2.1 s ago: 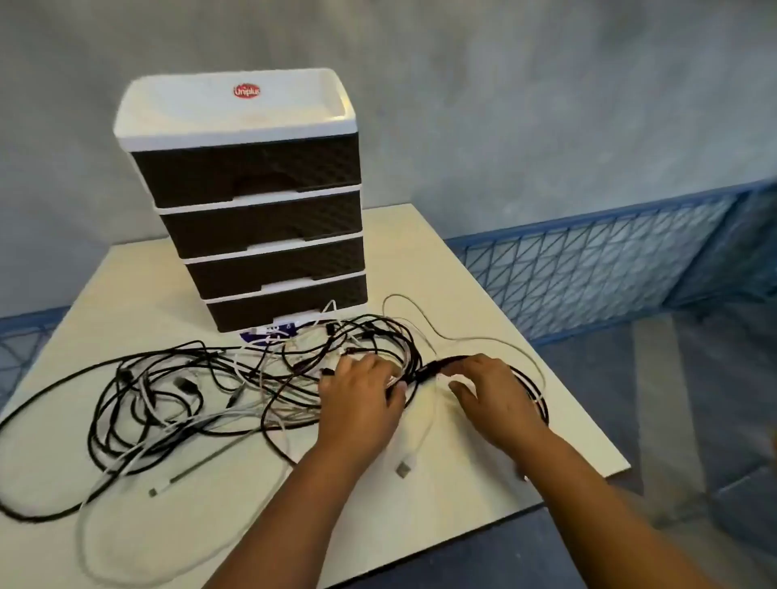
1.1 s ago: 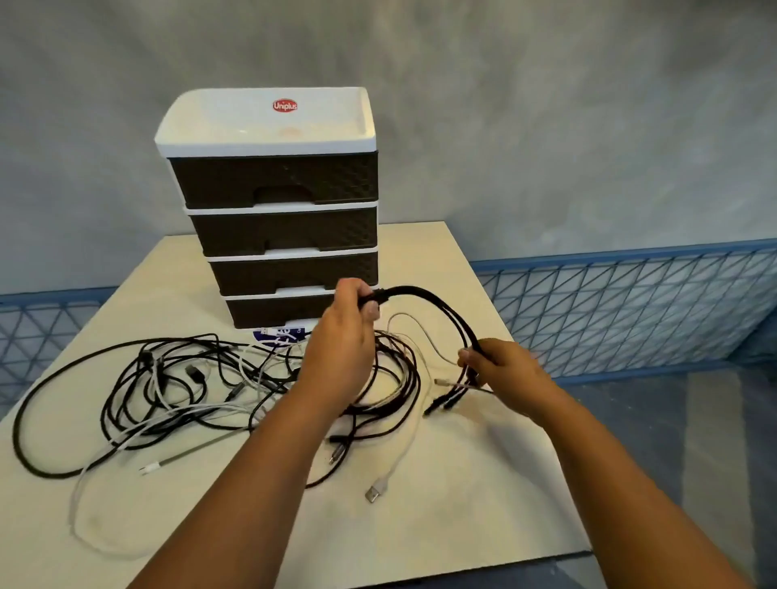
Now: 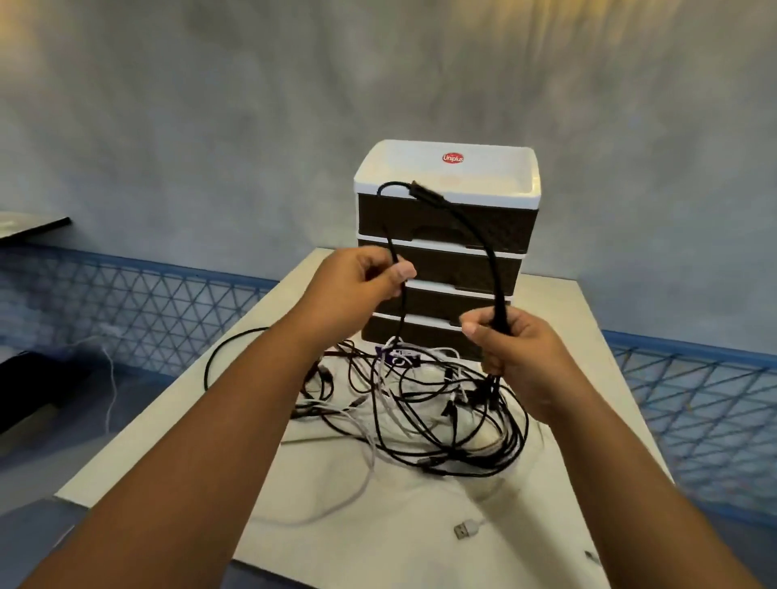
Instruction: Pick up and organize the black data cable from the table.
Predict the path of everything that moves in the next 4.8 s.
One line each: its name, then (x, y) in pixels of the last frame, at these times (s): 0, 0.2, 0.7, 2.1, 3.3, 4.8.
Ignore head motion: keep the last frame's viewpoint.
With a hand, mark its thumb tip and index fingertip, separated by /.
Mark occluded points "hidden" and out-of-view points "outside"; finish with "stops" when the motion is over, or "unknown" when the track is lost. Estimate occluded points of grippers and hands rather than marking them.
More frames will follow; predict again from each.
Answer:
black multi-head data cable: (425, 194) (368, 182) (348, 268) (383, 236) (439, 213) outside
left hand: (409, 265)/(414, 270) (402, 207)/(412, 216) (386, 329)/(391, 324) (374, 276)/(357, 264) (320, 345)/(323, 344) (384, 562)/(401, 558)
right hand: (463, 332)/(462, 323) (390, 321)/(393, 308) (387, 246)/(379, 257) (383, 252)/(374, 268) (486, 162)/(469, 184) (573, 546)/(541, 542)

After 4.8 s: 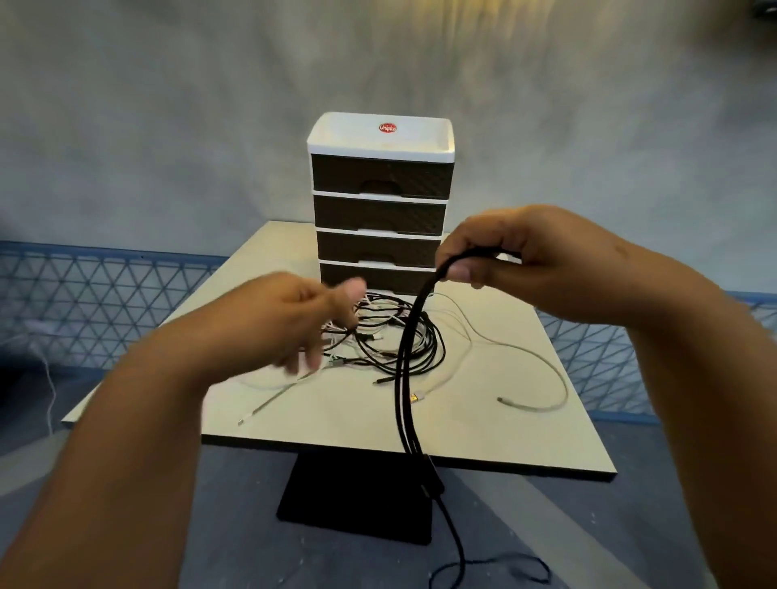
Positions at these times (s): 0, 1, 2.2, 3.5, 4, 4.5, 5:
black multi-head data cable: (415, 449) (314, 373) (275, 360) (263, 333) (254, 325) (226, 332) (243, 339)
thin black data cable: hidden hidden (355, 210) (320, 265) (286, 304) (344, 248) (304, 257)
left hand: (364, 286)/(371, 324) (267, 257)/(289, 255) (300, 244)/(318, 255) (266, 207)/(299, 226) (258, 207)/(267, 215) (240, 197)/(241, 209) (297, 231)/(284, 233)
right hand: (449, 269)/(436, 274) (321, 398)/(312, 425) (396, 192)/(384, 196) (308, 217)/(298, 206) (279, 277)/(273, 273) (374, 246)/(370, 255) (282, 216)/(269, 201)

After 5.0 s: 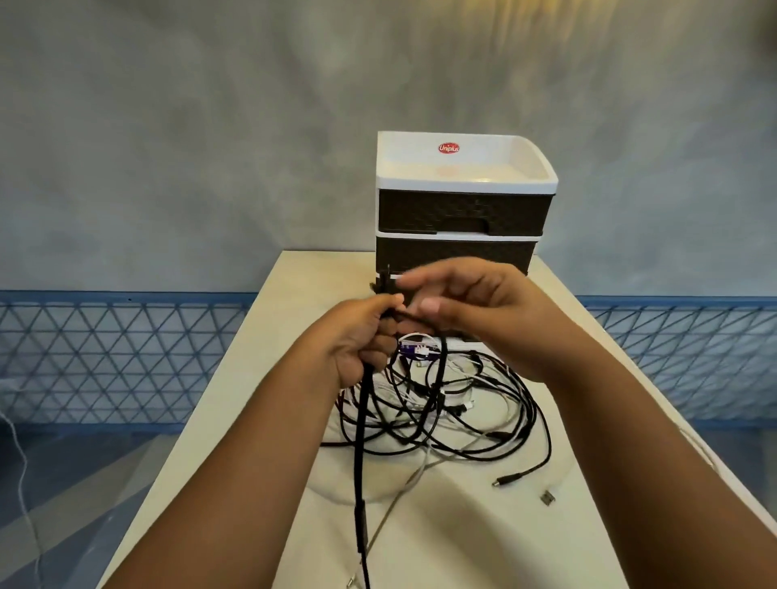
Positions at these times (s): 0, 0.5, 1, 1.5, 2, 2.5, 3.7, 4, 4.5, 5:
black multi-head data cable: (359, 474) (322, 427) (307, 451) (371, 572) outside outside (455, 542) (426, 523) (420, 507) (438, 513)
thin black data cable: (442, 352) (385, 307) (351, 147) (523, 278) (686, 538) outside outside (437, 580) outside hidden
black cable with grey plug: (546, 455) (546, 455) (546, 455) (546, 455) (546, 455) (546, 455) (533, 452) (569, 378) (566, 381) (455, 432)
left hand: (402, 302)/(396, 313) (377, 193)/(363, 219) (347, 253)/(364, 276) (439, 346)/(451, 397) (653, 514)/(634, 521) (649, 459)/(698, 514) (405, 342)/(423, 367) (397, 326)/(414, 348) (397, 318)/(421, 340) (441, 330)/(459, 356)
right hand: (427, 306)/(402, 283) (396, 313)/(396, 328) (427, 139)/(421, 166) (603, 350)/(597, 361) (710, 527)/(696, 561) outside (544, 449)/(533, 447) (563, 329)/(556, 333) (581, 285)/(578, 296) (453, 371)/(451, 386)

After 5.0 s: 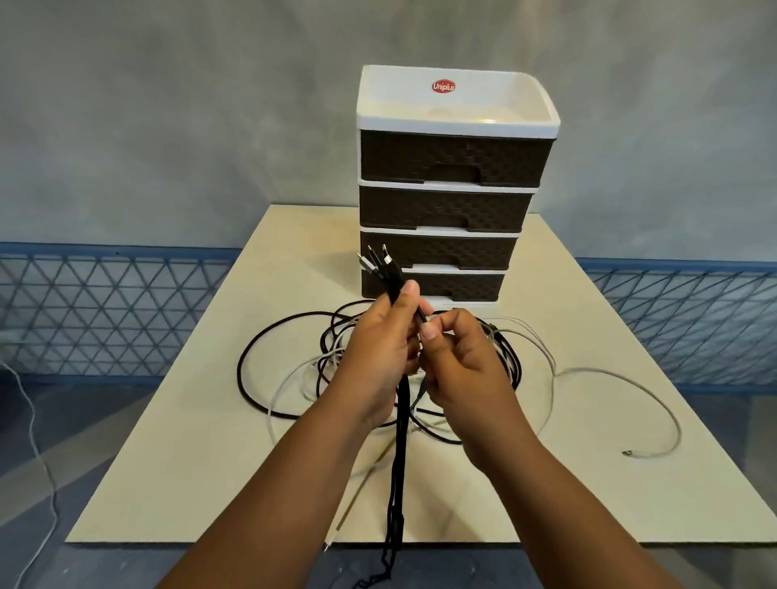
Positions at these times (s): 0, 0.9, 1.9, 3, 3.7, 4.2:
black multi-head data cable: (399, 468) (346, 431) (293, 441) (269, 464) (261, 504) outside
black cable with grey plug: (421, 389) (479, 254) (444, 240) (349, 451) (377, 494) (462, 548)
left hand: (414, 283)/(433, 311) (283, 225)/(301, 253) (242, 235)/(251, 260) (308, 243)/(294, 296) (320, 270)/(298, 334) (454, 379)/(437, 441)
right hand: (425, 327)/(421, 341) (499, 236)/(486, 233) (498, 218)/(474, 222) (410, 304)/(400, 292) (447, 203)/(440, 198) (531, 343)/(528, 345)

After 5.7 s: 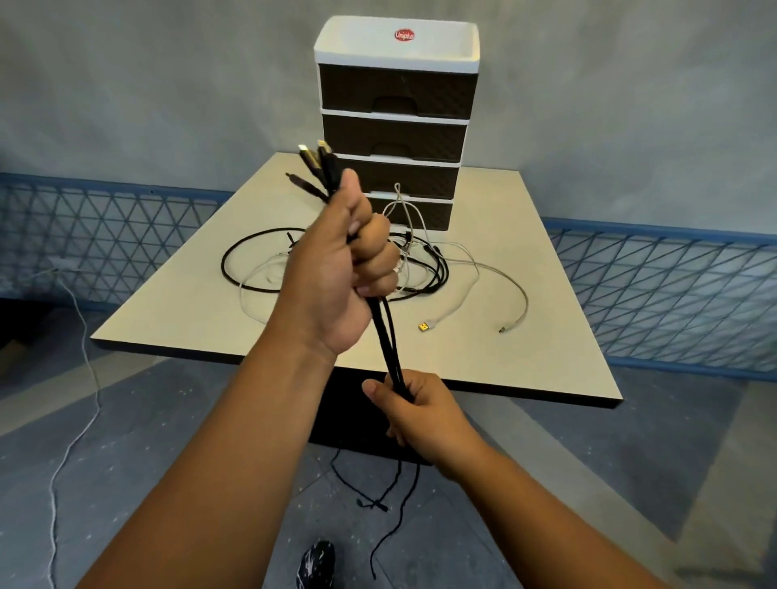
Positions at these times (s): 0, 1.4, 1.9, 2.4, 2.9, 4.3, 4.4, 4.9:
black multi-head data cable: (386, 346) (283, 293) (276, 298) (271, 279) (229, 250) (142, 218) (142, 218) (146, 226)
black cable with grey plug: (393, 346) (296, 303) (284, 311) (272, 297) (241, 269) hidden hidden hidden
black cable with wide silver plug: hidden (358, 260) (299, 226) (288, 240) (315, 219) (228, 272) (231, 272) (254, 12)
left hand: (352, 180)/(351, 235) (278, 168)/(270, 185) (300, 182)/(316, 196) (290, 171)/(291, 182) (205, 105)/(207, 122) (202, 107)/(172, 127) (203, 109)/(172, 127) (197, 106)/(175, 128)
right hand: (365, 384)/(389, 411) (362, 238)/(353, 243) (303, 241)/(300, 240) (291, 260)/(292, 264) (368, 242)/(365, 244) (288, 217)/(293, 209) (286, 220)/(289, 224) (333, 22)/(326, 36)

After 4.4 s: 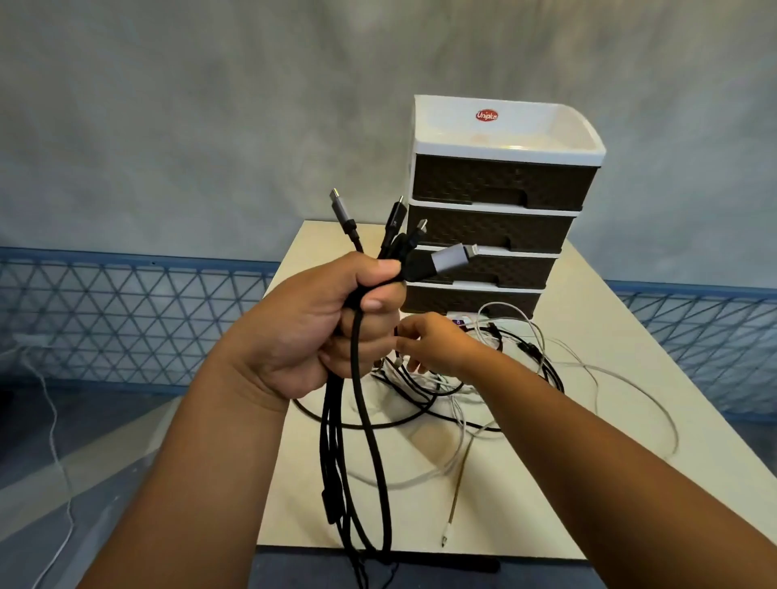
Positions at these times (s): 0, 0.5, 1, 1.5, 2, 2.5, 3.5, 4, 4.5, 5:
black multi-head data cable: (328, 468) (321, 469) (370, 490) outside outside outside outside outside outside outside
black cable with wide silver plug: (376, 461) (436, 127) (587, 99) outside outside outside hidden hidden hidden hidden
left hand: (394, 270)/(362, 307) (374, 260)/(351, 299) (434, 262)/(407, 316) (763, 409)/(722, 468) (749, 467)/(738, 490) (762, 454)/outside outside outside outside outside
right hand: (388, 342)/(391, 346) (492, 126)/(482, 142) (681, 171)/(653, 197) outside/(765, 440) outside outside outside outside outside outside/(770, 362)

